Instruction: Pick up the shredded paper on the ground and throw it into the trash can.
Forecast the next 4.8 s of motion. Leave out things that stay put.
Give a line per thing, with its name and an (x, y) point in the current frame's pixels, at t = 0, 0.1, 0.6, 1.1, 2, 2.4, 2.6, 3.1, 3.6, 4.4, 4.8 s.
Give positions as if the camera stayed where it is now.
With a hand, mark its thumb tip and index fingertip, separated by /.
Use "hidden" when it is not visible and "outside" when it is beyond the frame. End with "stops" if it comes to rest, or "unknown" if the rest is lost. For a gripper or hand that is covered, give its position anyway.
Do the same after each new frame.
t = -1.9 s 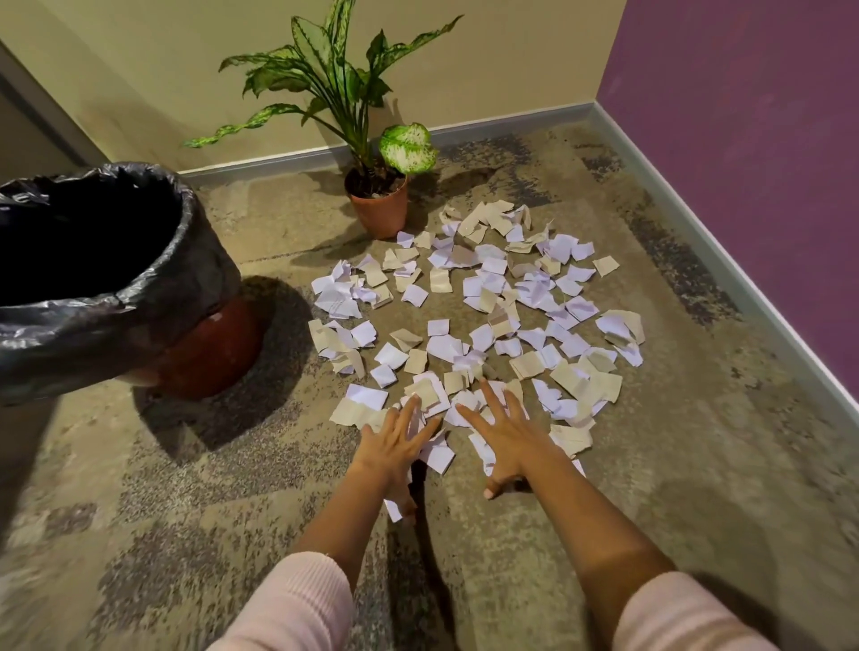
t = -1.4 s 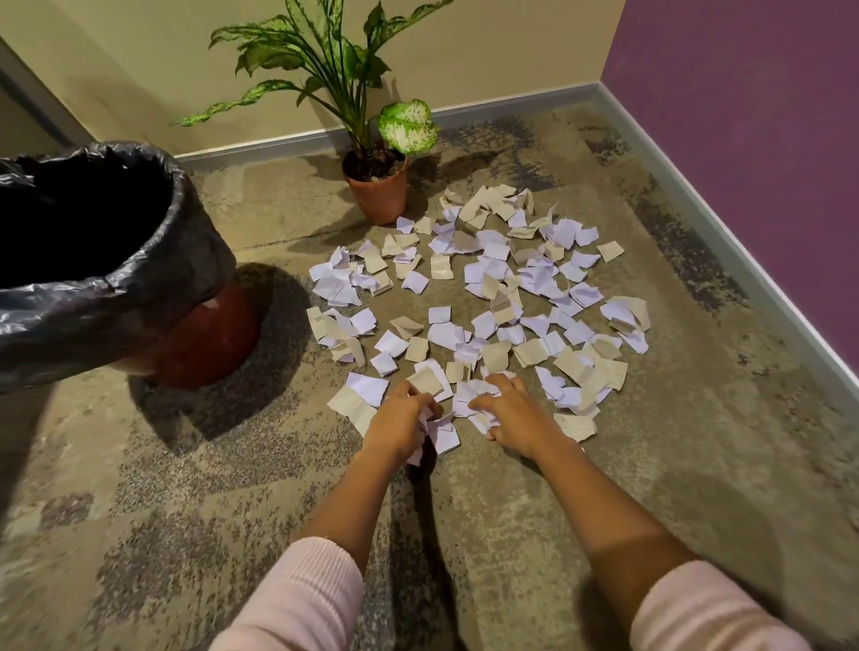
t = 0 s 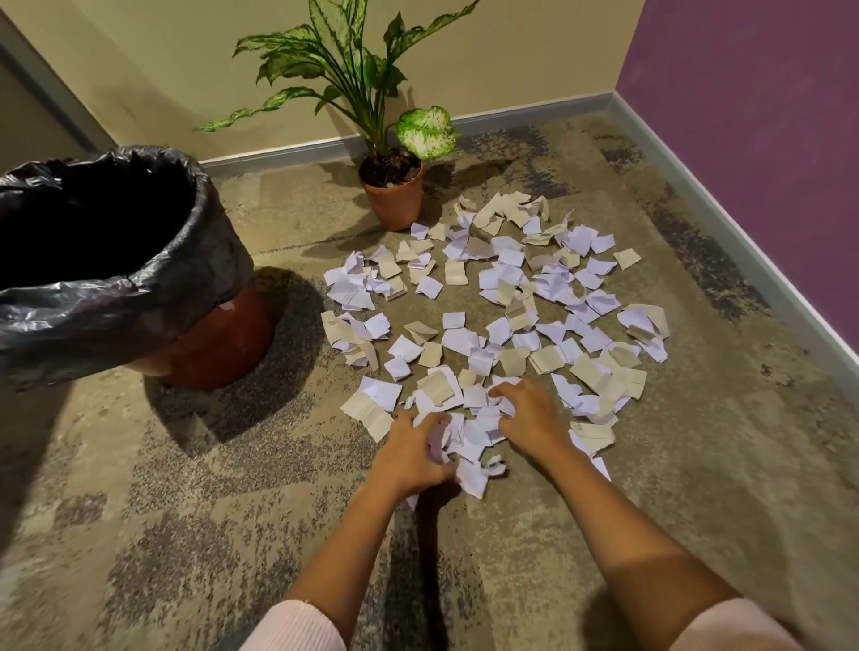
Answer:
handful of paper scraps: (467, 435) (469, 434) (476, 429) (474, 422) (462, 346) (420, 278) (375, 195) (115, 113) (89, 224) hidden hidden
left hand: (459, 473)/(446, 416) (477, 490)/(451, 412) (456, 450)/(461, 419) (446, 428)/(439, 426) (433, 332)/(421, 328) (399, 263)/(393, 265) (359, 188)/(358, 186) (68, 99)/(70, 102) (62, 209)/(63, 170) (153, 187)/(161, 148) (366, 279)/(378, 247)
right hand: (501, 421)/(492, 394) (492, 431)/(488, 390) (508, 424)/(488, 400) (525, 424)/(506, 410) (497, 339)/(504, 322) (442, 281)/(452, 270) (398, 210)/(404, 197) (148, 133)/(144, 116) (112, 197)/(107, 150) (240, 193)/(208, 156) (387, 279)/(379, 254)

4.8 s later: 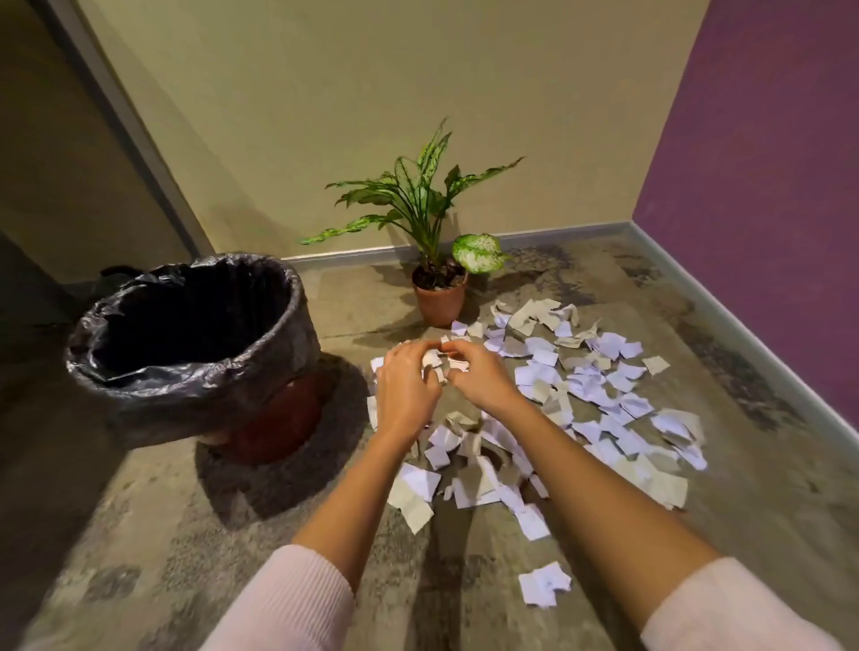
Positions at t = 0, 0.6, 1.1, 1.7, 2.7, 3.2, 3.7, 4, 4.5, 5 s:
handful of white paper scraps: (544, 584) (544, 584) (551, 578) (553, 558) (561, 571) (573, 539) (590, 536) (589, 526) (544, 502) (534, 534)
handful of white and beige paper scraps: hidden (629, 561) (629, 566) (618, 522) (613, 563) (649, 528) (636, 539) (634, 538) (634, 514) (611, 521)
left hand: (427, 373)/(438, 346) (551, 569)/(546, 536) (542, 596)/(549, 563) (544, 543)/(541, 535) (559, 560)/(569, 545) (582, 536)/(570, 519) (586, 523)/(589, 512) (578, 509)/(581, 504) (555, 490)/(548, 482) (531, 530)/(534, 518)
right hand: (445, 374)/(437, 352) (587, 511)/(564, 500) (638, 574)/(602, 543) (601, 518)/(603, 514) (613, 549)/(601, 527) (648, 528)/(655, 521) (640, 545)/(628, 526) (641, 549)/(642, 511) (627, 523)/(641, 525) (616, 515)/(619, 519)

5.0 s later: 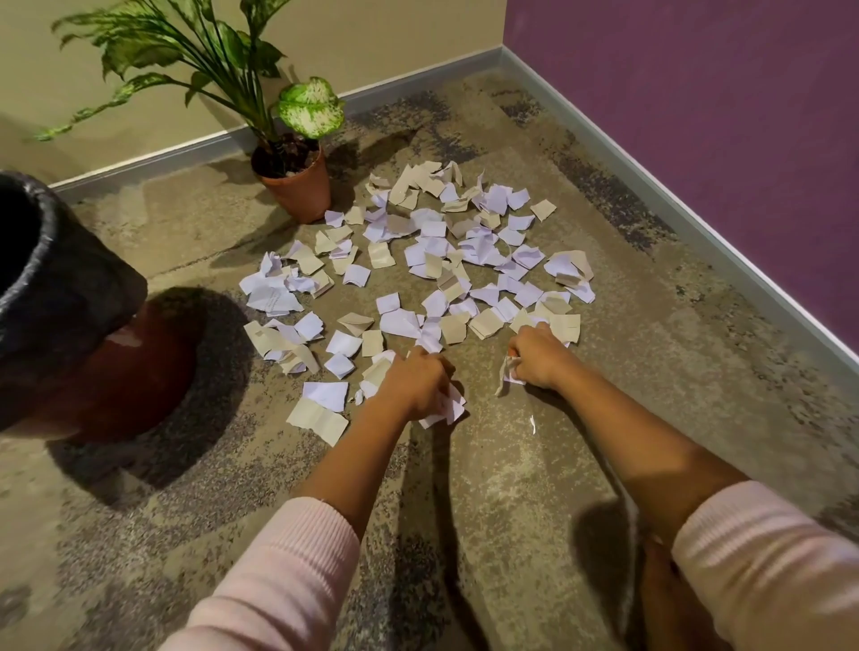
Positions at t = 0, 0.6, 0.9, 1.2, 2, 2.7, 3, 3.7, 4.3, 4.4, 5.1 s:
handful of white paper scraps: (446, 405) (446, 409) (438, 408) (423, 398) (173, 262) outside hidden hidden hidden hidden hidden
handful of white and beige paper scraps: (510, 373) (532, 426) (528, 424) (528, 423) (269, 280) outside outside hidden hidden hidden hidden
left hand: (442, 404)/(444, 391) (437, 399)/(445, 392) (430, 403)/(434, 392) (411, 395)/(423, 385) (180, 265)/(176, 260) outside outside (125, 234)/(113, 203) (360, 368)/(357, 355) (362, 376)/(362, 362) (376, 388)/(369, 381)
right hand: (517, 365)/(518, 369) (529, 434)/(543, 407) (529, 437)/(542, 413) (529, 436)/(535, 422) (251, 288)/(260, 280) outside outside (167, 232)/(142, 214) (413, 343)/(400, 342) (420, 352)/(407, 349) (411, 338)/(407, 337)

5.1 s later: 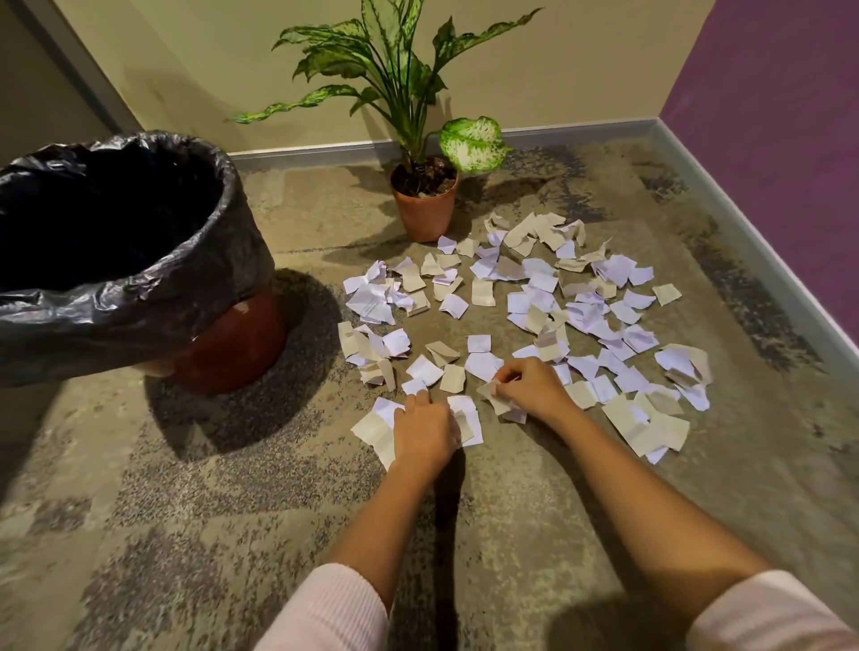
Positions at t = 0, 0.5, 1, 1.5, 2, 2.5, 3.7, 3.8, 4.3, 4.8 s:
handful of white and beige paper scraps: (459, 421) (430, 423) (394, 429) (400, 435) (385, 438) (371, 426) (429, 402) stops
handful of beige paper scraps: (502, 400) (462, 405) (421, 383) (409, 391) (418, 419) (417, 419) (457, 377) (456, 376) (452, 376) (462, 373)
left hand: (448, 428)/(441, 417) (426, 436)/(420, 429) (382, 443)/(369, 438) (377, 437)/(382, 434) (370, 448)/(373, 432) (353, 436)/(359, 437) (409, 400)/(411, 401) (415, 391)/(417, 388) (417, 388)/(421, 385) (411, 394)/(420, 396)
right hand: (498, 389)/(494, 387) (468, 402)/(462, 396) (427, 381)/(421, 376) (417, 389)/(403, 385) (417, 418)/(414, 388) (426, 413)/(429, 407) (462, 379)/(466, 381) (458, 375)/(460, 366) (462, 374)/(463, 366) (467, 370)/(474, 354)

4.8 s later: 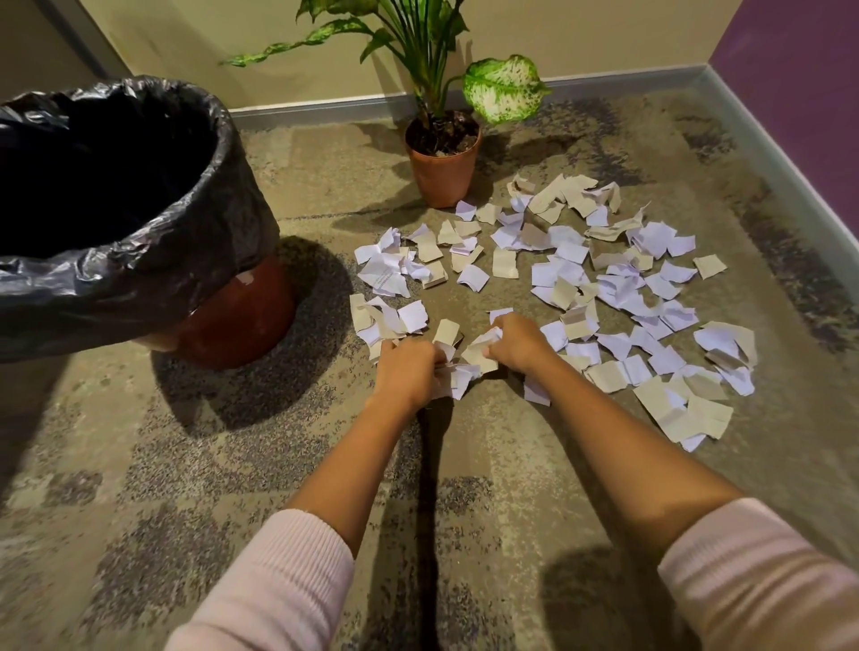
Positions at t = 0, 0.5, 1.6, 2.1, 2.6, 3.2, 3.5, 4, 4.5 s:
handful of white and beige paper scraps: (454, 378) (431, 419) (423, 385) (315, 227) (53, 117) hidden hidden hidden hidden
handful of beige paper scraps: (482, 350) (447, 321) (456, 340) (378, 234) (162, 122) hidden hidden hidden hidden
handful of white and beige paper scraps: hidden hidden hidden hidden hidden hidden hidden (557, 337) (561, 370)
left hand: (428, 373)/(437, 375) (429, 429)/(420, 384) (414, 387)/(404, 378) (284, 257)/(289, 256) (26, 154)/(33, 151) (152, 102)/(139, 67) (386, 196)/(393, 182) (539, 378)/(532, 360) (538, 383)/(529, 376)
right hand: (487, 347)/(495, 330) (447, 319)/(468, 298) (460, 346)/(473, 323) (356, 242)/(371, 227) (144, 141)/(186, 112) (231, 131)/(229, 110) (410, 207)/(406, 193) (556, 334)/(551, 322) (573, 369)/(556, 355)

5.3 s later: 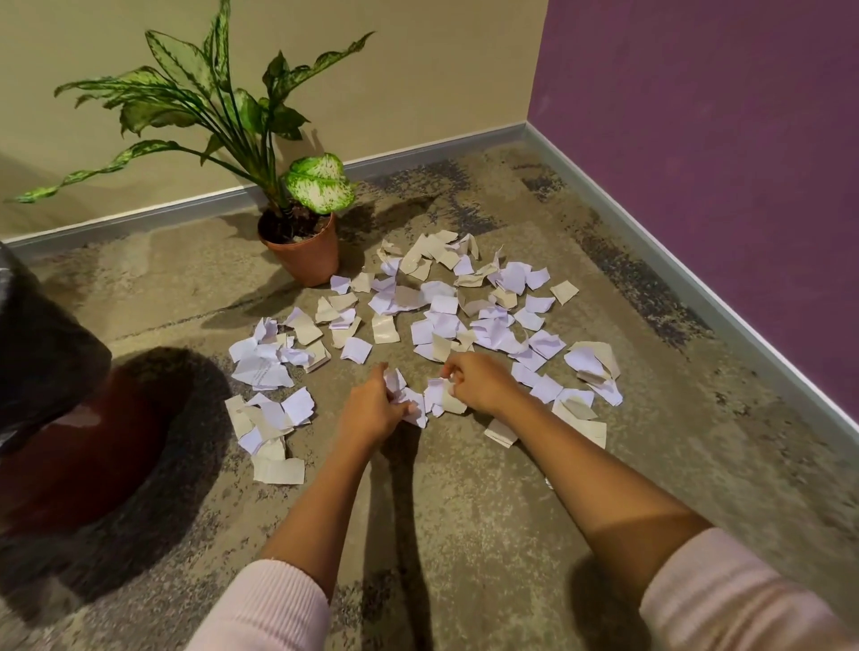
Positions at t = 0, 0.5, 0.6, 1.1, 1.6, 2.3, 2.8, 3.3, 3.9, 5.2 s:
handful of white paper scraps: (404, 397) (413, 407) (415, 407) (433, 399) (517, 426) (517, 420) (514, 420) (481, 415) (278, 313) outside
handful of white and beige paper scraps: (446, 396) (441, 406) (442, 406) (486, 380) (553, 434) (542, 430) (538, 431) (514, 410) (346, 327) outside
left hand: (418, 407)/(388, 366) (412, 413)/(398, 387) (407, 410)/(399, 393) (442, 419)/(430, 395) (526, 443)/(516, 429) (517, 431)/(516, 405) (519, 432)/(507, 400) (489, 413)/(468, 411) (288, 311)/(242, 322) outside
right hand: (456, 389)/(442, 377) (455, 396)/(443, 377) (456, 396)/(447, 380) (492, 395)/(493, 375) (561, 446)/(565, 415) (549, 462)/(557, 396) (550, 457)/(545, 417) (515, 433)/(513, 397) (323, 345)/(347, 306) outside

